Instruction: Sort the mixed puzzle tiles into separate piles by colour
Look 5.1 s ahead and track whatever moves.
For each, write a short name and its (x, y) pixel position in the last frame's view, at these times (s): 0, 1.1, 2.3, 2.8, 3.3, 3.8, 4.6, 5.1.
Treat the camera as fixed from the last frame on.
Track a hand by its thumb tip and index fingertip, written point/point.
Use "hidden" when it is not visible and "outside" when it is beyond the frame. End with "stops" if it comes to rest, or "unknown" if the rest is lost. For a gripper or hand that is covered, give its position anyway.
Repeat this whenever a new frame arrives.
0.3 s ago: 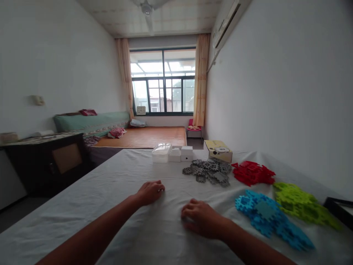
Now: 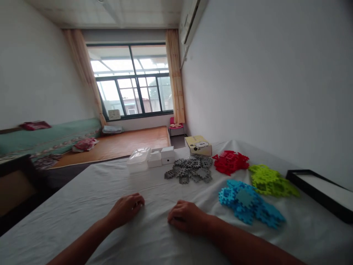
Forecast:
white rectangular cardboard box: (155, 158) (155, 159) (140, 231) (140, 235) (145, 232) (147, 226) (183, 217) (183, 217)
translucent white plastic tray: hidden hidden (139, 226) (140, 232) (141, 220) (90, 219) (114, 223) (114, 223)
left hand: (138, 204)/(143, 206) (155, 161)/(155, 162) (141, 234)/(146, 234) (137, 259)/(157, 230) (127, 227)/(143, 207) (84, 237)/(80, 210) (138, 230)/(146, 209) (165, 207)/(163, 194)
right hand: (172, 224)/(168, 226) (173, 225)/(168, 228) (176, 214)/(171, 212) (161, 242)/(155, 235) (165, 237)/(160, 211) (162, 248)/(158, 240) (258, 171)/(259, 162) unknown

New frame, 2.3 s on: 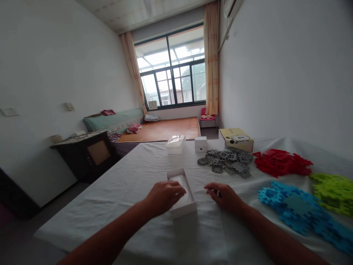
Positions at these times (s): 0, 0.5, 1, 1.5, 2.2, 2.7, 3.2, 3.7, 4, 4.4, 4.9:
white rectangular cardboard box: (181, 194) (181, 196) (185, 195) (185, 193) (216, 196) stops
translucent white plastic tray: (180, 190) (181, 195) (183, 186) (147, 176) (161, 183) stops
bunch of lime green tiles: (335, 193) (335, 193) (335, 193) (335, 193) (335, 193) hidden hidden hidden (338, 189) (337, 189) (351, 191)
left hand: (183, 195)/(186, 197) (180, 210)/(194, 198) (174, 187)/(185, 177) (145, 185)/(141, 169) (180, 192)/(185, 180) (200, 183)/(198, 173) (202, 192)/(208, 190) (202, 192)/(207, 190) (201, 191)/(207, 189) (201, 190)/(208, 187) (201, 190)/(207, 185)
right hand: (210, 192)/(205, 190) (198, 207)/(192, 201) (201, 204)/(197, 184) (198, 211)/(194, 205) (328, 178)/(332, 168) unknown

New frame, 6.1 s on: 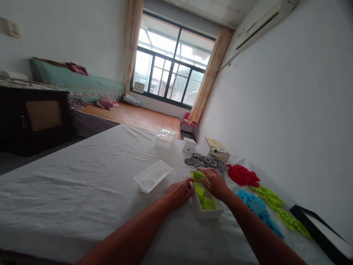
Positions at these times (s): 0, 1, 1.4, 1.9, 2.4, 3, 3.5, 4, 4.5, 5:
bunch of lime green tiles: (291, 222) (291, 222) (287, 211) (235, 185) (204, 187) (205, 194) (205, 194) (205, 194) (205, 194) hidden
bunch of lime green tiles: (268, 196) (268, 196) (268, 196) (268, 196) (268, 196) (264, 192) (263, 192) (267, 194) (250, 175) (199, 178)
left hand: (194, 189)/(195, 183) (193, 186)/(195, 181) (194, 185)/(195, 181) (194, 187)/(195, 182) (194, 187)/(195, 182) (194, 185)/(195, 181) (194, 185)/(194, 181) (194, 185)/(194, 181) (193, 187)/(195, 183) (189, 185)/(189, 175)
right hand: (202, 181)/(198, 170) (267, 191)/(265, 185) (285, 217)/(282, 206) (235, 190)/(230, 179) (207, 192)/(201, 185) (261, 198)/(267, 186) (274, 202)/(267, 189) (285, 200)/(276, 195) (253, 177)/(249, 171) (208, 179)/(202, 170)

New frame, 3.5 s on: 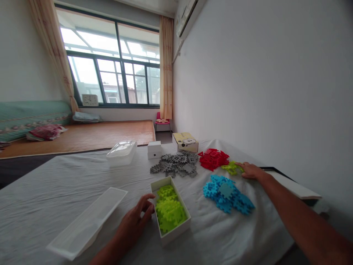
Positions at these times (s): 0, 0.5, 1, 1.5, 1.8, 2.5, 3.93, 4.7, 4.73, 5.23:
bunch of lime green tiles: (234, 169) (237, 170) (213, 163) (155, 197) (158, 201) (163, 195) (168, 198) stops
small bunch of lime green tiles: hidden hidden hidden (220, 181) (220, 181) (220, 181) (233, 173) (237, 177) stops
left hand: (152, 207)/(155, 200) (152, 208)/(155, 200) (151, 211)/(155, 202) (147, 209)/(147, 195) (149, 212)/(152, 195) (147, 215)/(156, 198) (149, 208)/(154, 197) stops
right hand: (244, 174)/(236, 164) (251, 169)/(244, 167) (216, 164)/(212, 159) (165, 194)/(157, 184) (160, 206)/(154, 190) (165, 203)/(165, 199) (226, 171)/(230, 164) (234, 176)/(234, 170) (235, 179)/(232, 171) (235, 180)/(230, 173)

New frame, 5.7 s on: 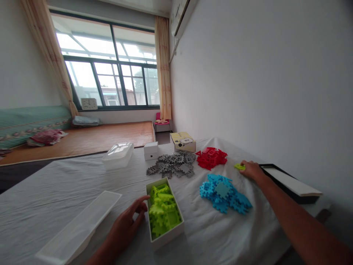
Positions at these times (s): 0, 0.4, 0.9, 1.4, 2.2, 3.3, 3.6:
small bunch of lime green tiles: (240, 168) (240, 166) (238, 168) (218, 176) (143, 207) (144, 218) (140, 225)
left hand: (143, 211)/(147, 199) (142, 213)/(148, 199) (141, 214)/(148, 199) (140, 218)/(148, 201) (138, 220)/(144, 197) (133, 220)/(145, 203) (128, 222)/(143, 206)

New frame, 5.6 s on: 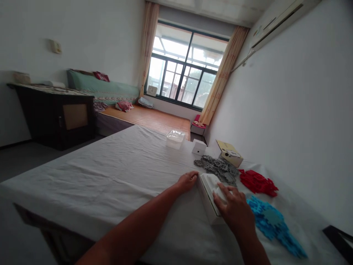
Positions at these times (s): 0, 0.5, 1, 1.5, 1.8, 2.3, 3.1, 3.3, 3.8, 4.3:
white rectangular cardboard box: hidden (213, 201) (234, 197) (320, 245) (326, 250) (326, 250) hidden hidden hidden hidden
translucent white plastic tray: hidden (214, 190) (237, 191) (326, 236) (331, 240) (331, 240) hidden hidden hidden hidden
clear plastic lidded container: (175, 139) (175, 139) (175, 139) (175, 139) (175, 139) (175, 139) (175, 139) (175, 140) (179, 154) (193, 181)
left hand: (197, 178)/(201, 176) (197, 179)/(199, 176) (196, 177)/(197, 174) (197, 179)/(198, 176) (198, 180)/(199, 177) (197, 181)/(200, 179) (180, 165)/(181, 158) (175, 162)/(175, 154) (165, 153)/(165, 144) (173, 157)/(178, 153)

